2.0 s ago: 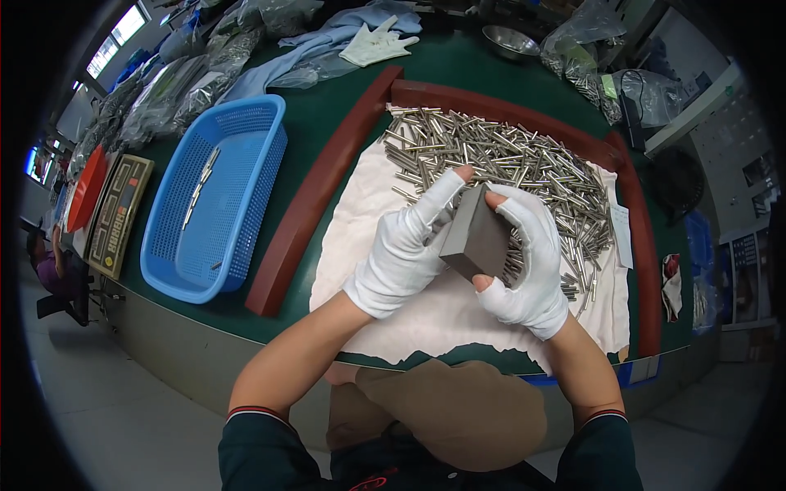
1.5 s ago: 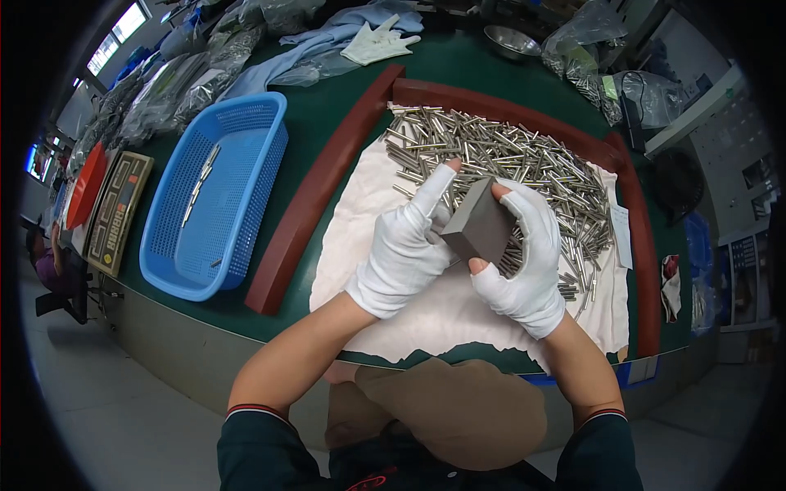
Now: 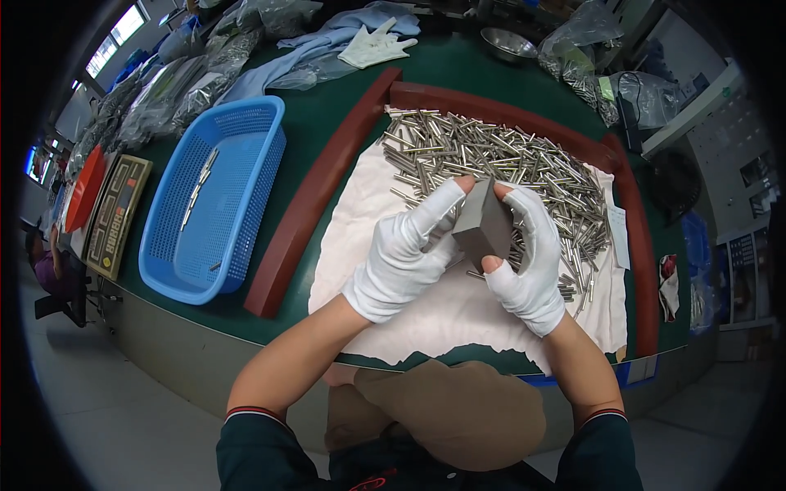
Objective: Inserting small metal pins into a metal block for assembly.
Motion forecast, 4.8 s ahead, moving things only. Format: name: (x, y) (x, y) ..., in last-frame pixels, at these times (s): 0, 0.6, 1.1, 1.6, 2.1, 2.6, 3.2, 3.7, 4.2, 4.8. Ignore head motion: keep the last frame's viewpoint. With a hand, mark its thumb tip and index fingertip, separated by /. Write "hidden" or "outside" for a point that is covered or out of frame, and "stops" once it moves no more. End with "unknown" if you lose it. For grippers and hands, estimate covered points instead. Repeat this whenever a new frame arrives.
dark gray rectangular block: (483, 223) (485, 219) (505, 198) (493, 204) (506, 197) (513, 194) stops
small silver metal pin: hidden hidden (450, 199) (452, 200) (447, 195) (405, 174) (411, 181) (410, 181) (403, 178) hidden
left hand: (447, 240)/(464, 175) (449, 235)/(464, 176) (459, 229)/(437, 174) (458, 228)/(437, 176) (444, 224)/(443, 167) (399, 188)/(406, 191) (398, 193)/(411, 196) (405, 201)/(413, 193) (387, 203)/(391, 185) (200, 201)/(197, 188)
right hand: (474, 261)/(497, 192) (475, 252)/(503, 191) (496, 218)/(522, 177) (483, 227)/(506, 182) (496, 219)/(521, 176) (502, 216)/(529, 170) stops

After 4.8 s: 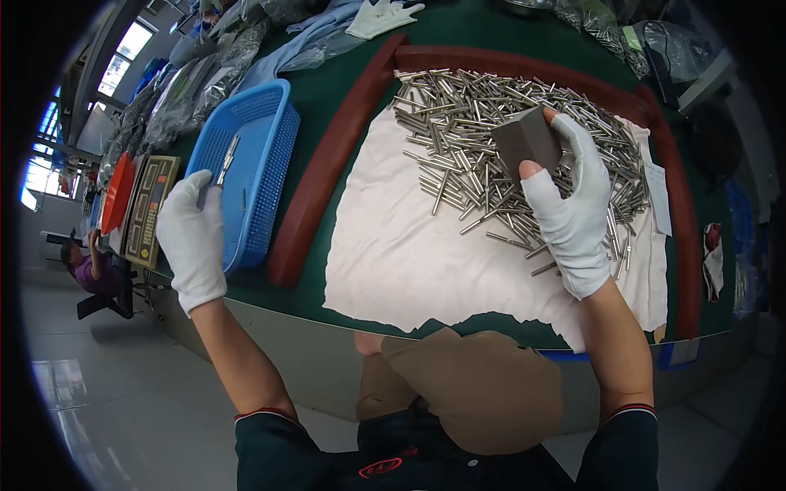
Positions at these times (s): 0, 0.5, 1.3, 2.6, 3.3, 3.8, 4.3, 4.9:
dark gray rectangular block: (526, 144) (527, 143) (528, 146) (497, 170) (485, 185) (482, 189) (486, 188) (484, 195)
left hand: (219, 183)/(215, 173) (429, 196)/(433, 171) (450, 168)/(445, 128) (458, 190)/(449, 117) (462, 204)/(463, 127) (463, 203)/(463, 125) (457, 193)/(466, 125) (459, 190)/(464, 126)
right hand: (514, 167)/(545, 118) (514, 164)/(545, 117) (516, 170)/(547, 120) (493, 213)/(513, 134) (481, 225)/(502, 146) (477, 231)/(501, 149) (483, 229)/(504, 147) (483, 235)/(499, 155)

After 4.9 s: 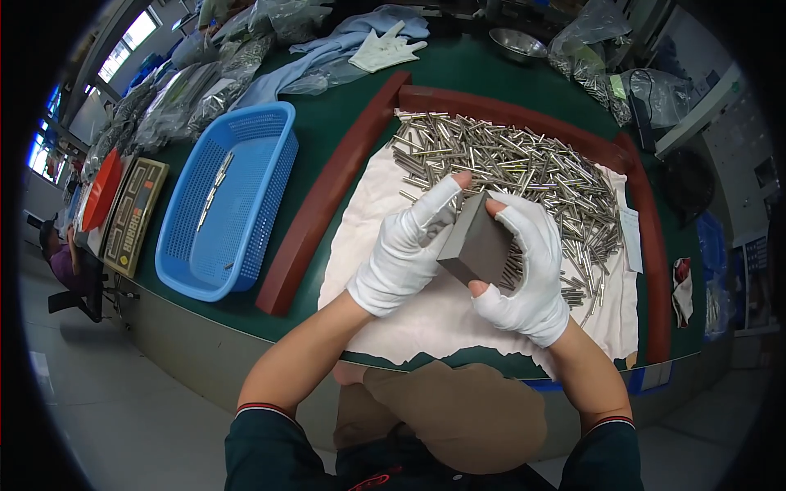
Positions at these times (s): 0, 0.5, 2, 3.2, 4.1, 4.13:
dark gray rectangular block: (475, 241) (475, 236) (481, 225) (489, 215) stops
left hand: (449, 234)/(461, 174) (453, 242)/(456, 172) (449, 237)/(462, 177) (451, 230)/(439, 167) (448, 230)/(428, 178) (448, 230)/(430, 178)
right hand: (471, 277)/(493, 205) (468, 275)/(494, 203) (463, 266)/(503, 193) (463, 250)/(515, 186) (479, 231)/(509, 183) (475, 237)/(503, 186)

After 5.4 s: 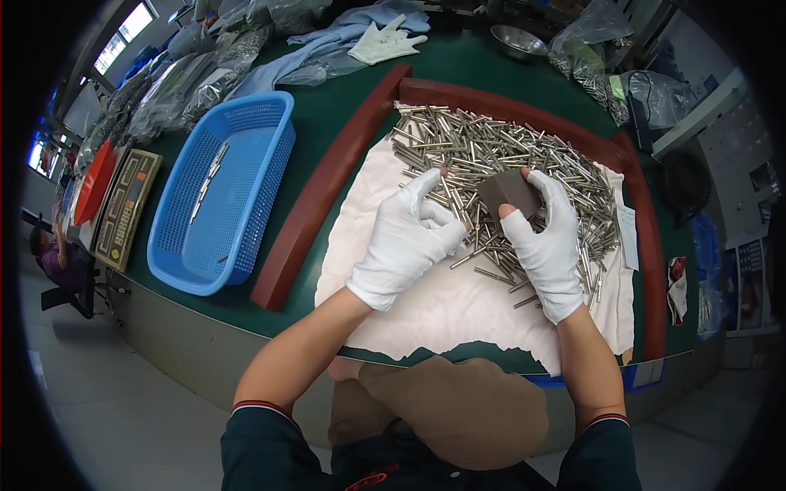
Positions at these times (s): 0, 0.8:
left hand: (458, 228)/(434, 175) (460, 233)/(463, 180)

